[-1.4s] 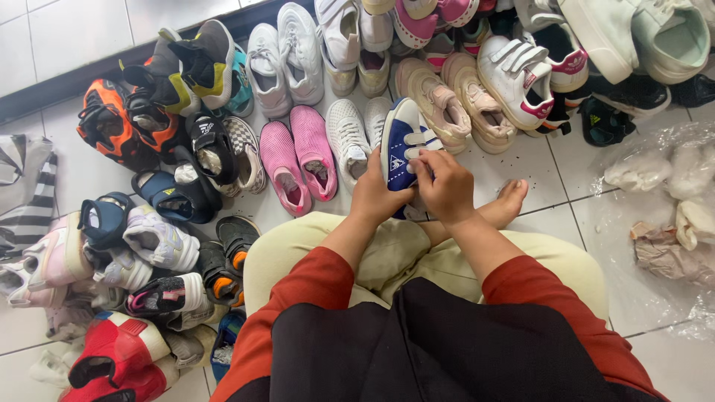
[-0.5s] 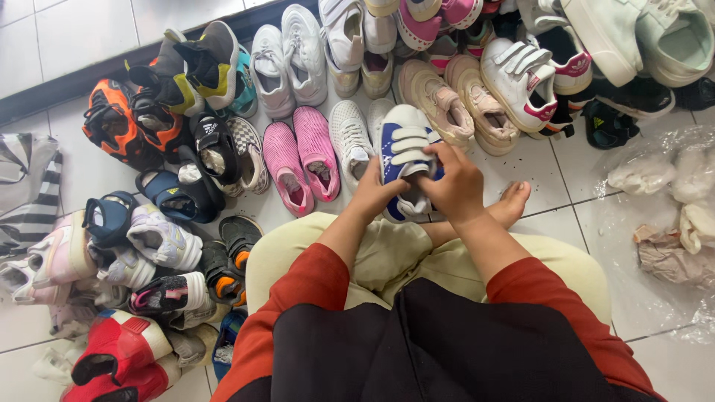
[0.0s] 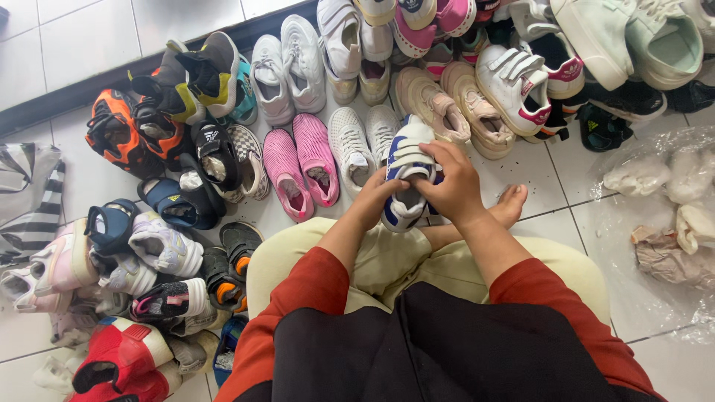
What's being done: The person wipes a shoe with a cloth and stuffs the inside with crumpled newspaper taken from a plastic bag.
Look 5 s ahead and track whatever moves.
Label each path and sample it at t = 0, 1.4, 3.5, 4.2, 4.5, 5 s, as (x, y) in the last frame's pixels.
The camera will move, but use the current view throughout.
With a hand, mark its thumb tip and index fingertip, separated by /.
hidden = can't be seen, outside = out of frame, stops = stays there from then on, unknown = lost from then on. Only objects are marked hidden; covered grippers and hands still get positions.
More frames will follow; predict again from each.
blue and white velcro sneaker: (409, 170) (420, 195) (436, 234) (423, 247) (422, 234) (375, 186)
cream paper wad: hidden outside outside outside outside (482, 318)
left hand: (410, 182)/(407, 168) (407, 207)/(404, 195) (377, 240)/(393, 216) (438, 220)/(446, 200) (416, 227)/(423, 204) (387, 190)/(371, 183)
right hand: (409, 178)/(421, 145) (475, 175)/(483, 159) outside outside outside (469, 231)/(478, 198)

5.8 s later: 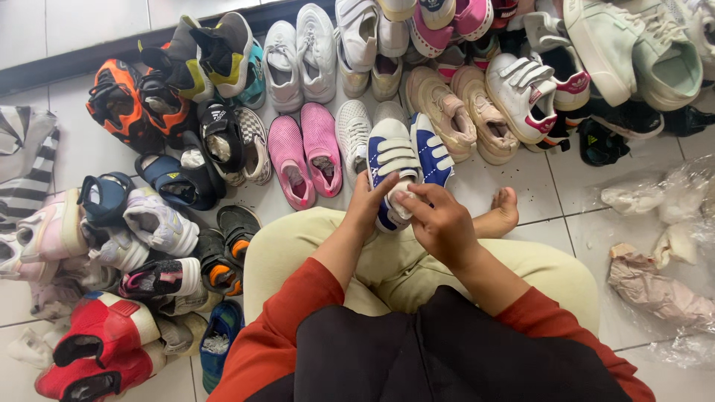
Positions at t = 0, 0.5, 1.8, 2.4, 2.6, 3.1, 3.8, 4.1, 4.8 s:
blue and white velcro sneaker: (392, 168) (403, 174) (411, 192) (411, 188) (419, 189) (416, 188) (419, 184) (402, 181) (386, 169)
white paper wad: (675, 245) (675, 245) (675, 245) (675, 245) (675, 245) (675, 245) (673, 247) (651, 226) (426, 164)
clear plastic bag of paper wads: (668, 246) (668, 246) (668, 246) outside outside (649, 254) stops
left hand: (404, 166)/(384, 165) (401, 170)/(393, 168) (426, 208)/(413, 183) (404, 204)/(410, 181) (411, 204)/(420, 186) (408, 202)/(416, 190) (409, 200)/(419, 186) (393, 196)/(399, 174) (396, 190)/(381, 166)
right hand: (410, 205)/(399, 200) (416, 205)/(420, 171) (418, 200)/(426, 168) (631, 197)/(647, 192) (678, 243)/(696, 246) (677, 207)/outside (708, 238)/(703, 232) (650, 212)/(680, 217) (436, 179)/(438, 145)

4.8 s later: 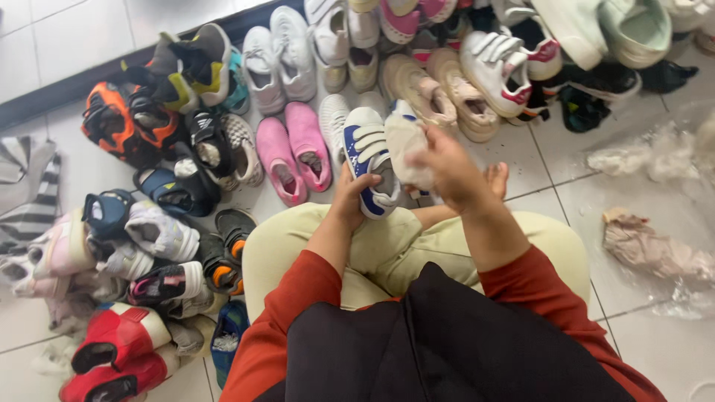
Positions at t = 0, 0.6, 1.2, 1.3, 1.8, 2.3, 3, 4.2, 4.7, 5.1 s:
blue and white velcro sneaker: (370, 159) (366, 136) (359, 135) (363, 134) (366, 133) (367, 129) (363, 133) hidden hidden hidden
blue and white velcro sneaker: (415, 143) (415, 143) (415, 143) (415, 143) (415, 143) (415, 143) (415, 143) (368, 148) (373, 145) (375, 146)
white paper wad: (408, 150) (411, 179) (397, 181) (396, 183) (401, 191) (382, 199) (416, 167) (414, 170) (398, 183) (391, 184)
left hand: (381, 178)/(366, 157) (385, 173)/(353, 140) (358, 172)/(344, 134) (361, 171)/(356, 137) (369, 154)/(359, 138) (377, 174)/(376, 146) (371, 171)/(372, 147) (345, 138)/(365, 136) (356, 145)/(359, 135) (363, 149)/(358, 131)
right hand: (415, 162)/(415, 130) (415, 186)/(402, 162) (402, 189)/(398, 163) (402, 191)/(399, 166) (415, 206)/(397, 172) (388, 216)/(381, 186) (413, 181)/(422, 171) (417, 155)/(408, 142) (394, 193)/(390, 161) (383, 189)/(395, 165)

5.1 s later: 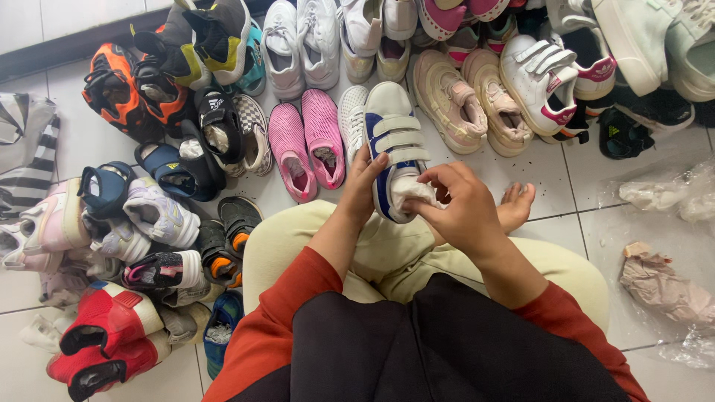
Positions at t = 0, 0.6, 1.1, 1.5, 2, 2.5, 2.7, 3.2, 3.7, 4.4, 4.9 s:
blue and white velcro sneaker: hidden (376, 138) (376, 138) (376, 138) (376, 138) (376, 138) (376, 138) (376, 138) (376, 138) (385, 155) (387, 159)
blue and white velcro sneaker: (395, 145) (416, 153) (419, 158) (417, 157) (415, 154) (415, 157) (400, 153) (413, 156) (422, 166) (446, 152) (431, 153)
left hand: (387, 154)/(383, 132) (419, 197)/(407, 138) (420, 200)/(409, 146) (419, 199)/(403, 143) (419, 199)/(402, 143) (415, 190)/(402, 146) (389, 157)/(395, 142) (408, 175)/(401, 148) (424, 201)/(411, 154) (414, 178)/(401, 153) (389, 189)/(362, 140)
right hand: (406, 204)/(422, 179) (431, 170)/(438, 126) (440, 156)/(440, 136) (427, 170)/(441, 127) (426, 160)/(434, 137) (428, 166)/(429, 134) (422, 175)/(430, 130) (435, 174)/(437, 136) (439, 165)/(443, 140) (469, 161)/(465, 136) (440, 180)/(450, 148)

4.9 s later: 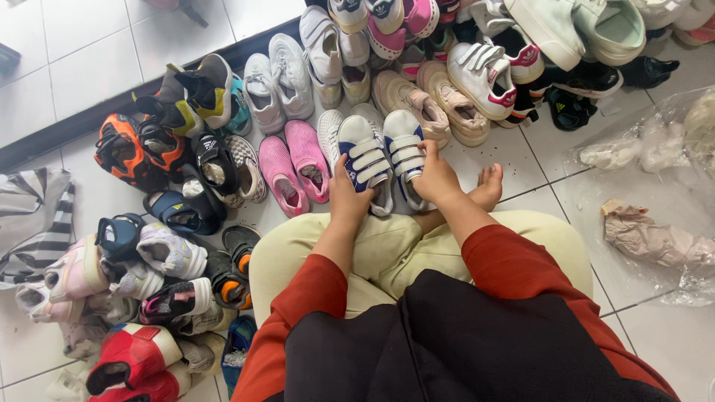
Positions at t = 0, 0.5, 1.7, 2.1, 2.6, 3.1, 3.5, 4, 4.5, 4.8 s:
blue and white velcro sneaker: (364, 160) (373, 157) (367, 170) (364, 171) (357, 173) (362, 149) stops
crumpled newspaper wad: hidden hidden hidden outside outside (427, 208) (414, 219) (413, 213) (400, 229) (396, 191)
left hand: (375, 192)/(344, 153) (387, 190)/(356, 152) (383, 198)/(358, 162) (385, 200)/(360, 164) (382, 203)/(355, 168) (398, 219)/(360, 179) (405, 231)/(395, 216) (405, 238)/(392, 225) (395, 239)/(398, 209) (402, 203)/(390, 183)
right hand: (419, 176)/(422, 147) (426, 176)/(433, 142) outside outside outside (430, 219)/(444, 179) (428, 225)/(412, 189) (442, 211)/(423, 188) (418, 214)/(415, 203) (414, 162)/(414, 156)

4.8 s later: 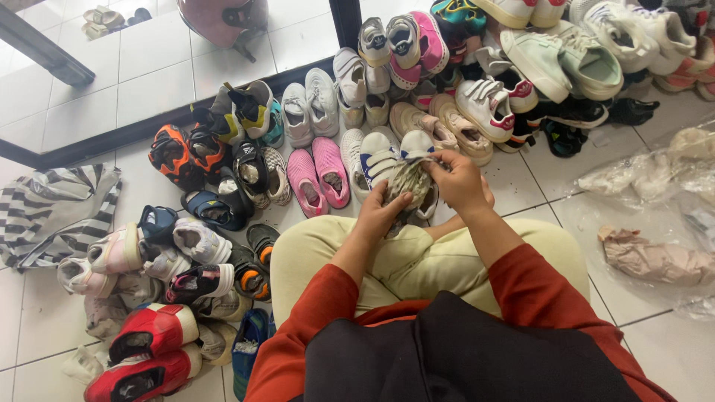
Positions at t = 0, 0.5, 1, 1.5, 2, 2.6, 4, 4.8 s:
crumpled newspaper wad: (409, 186) (413, 178) (397, 176) (401, 175) (408, 165) (400, 180) stops
left hand: (413, 194)/(403, 180) (409, 189)/(396, 162) (406, 186)/(384, 178) (400, 187)/(383, 147) (410, 186)/(389, 150) (395, 165)/(394, 166) (414, 193)/(397, 175) (399, 185)/(397, 175)
right hand: (425, 162)/(426, 158) (433, 154)/(423, 143) (417, 177)/(420, 172) (409, 171)/(412, 162) (421, 150)/(414, 144) (402, 162)/(402, 168) (410, 175)/(411, 171) (405, 167)/(404, 160)

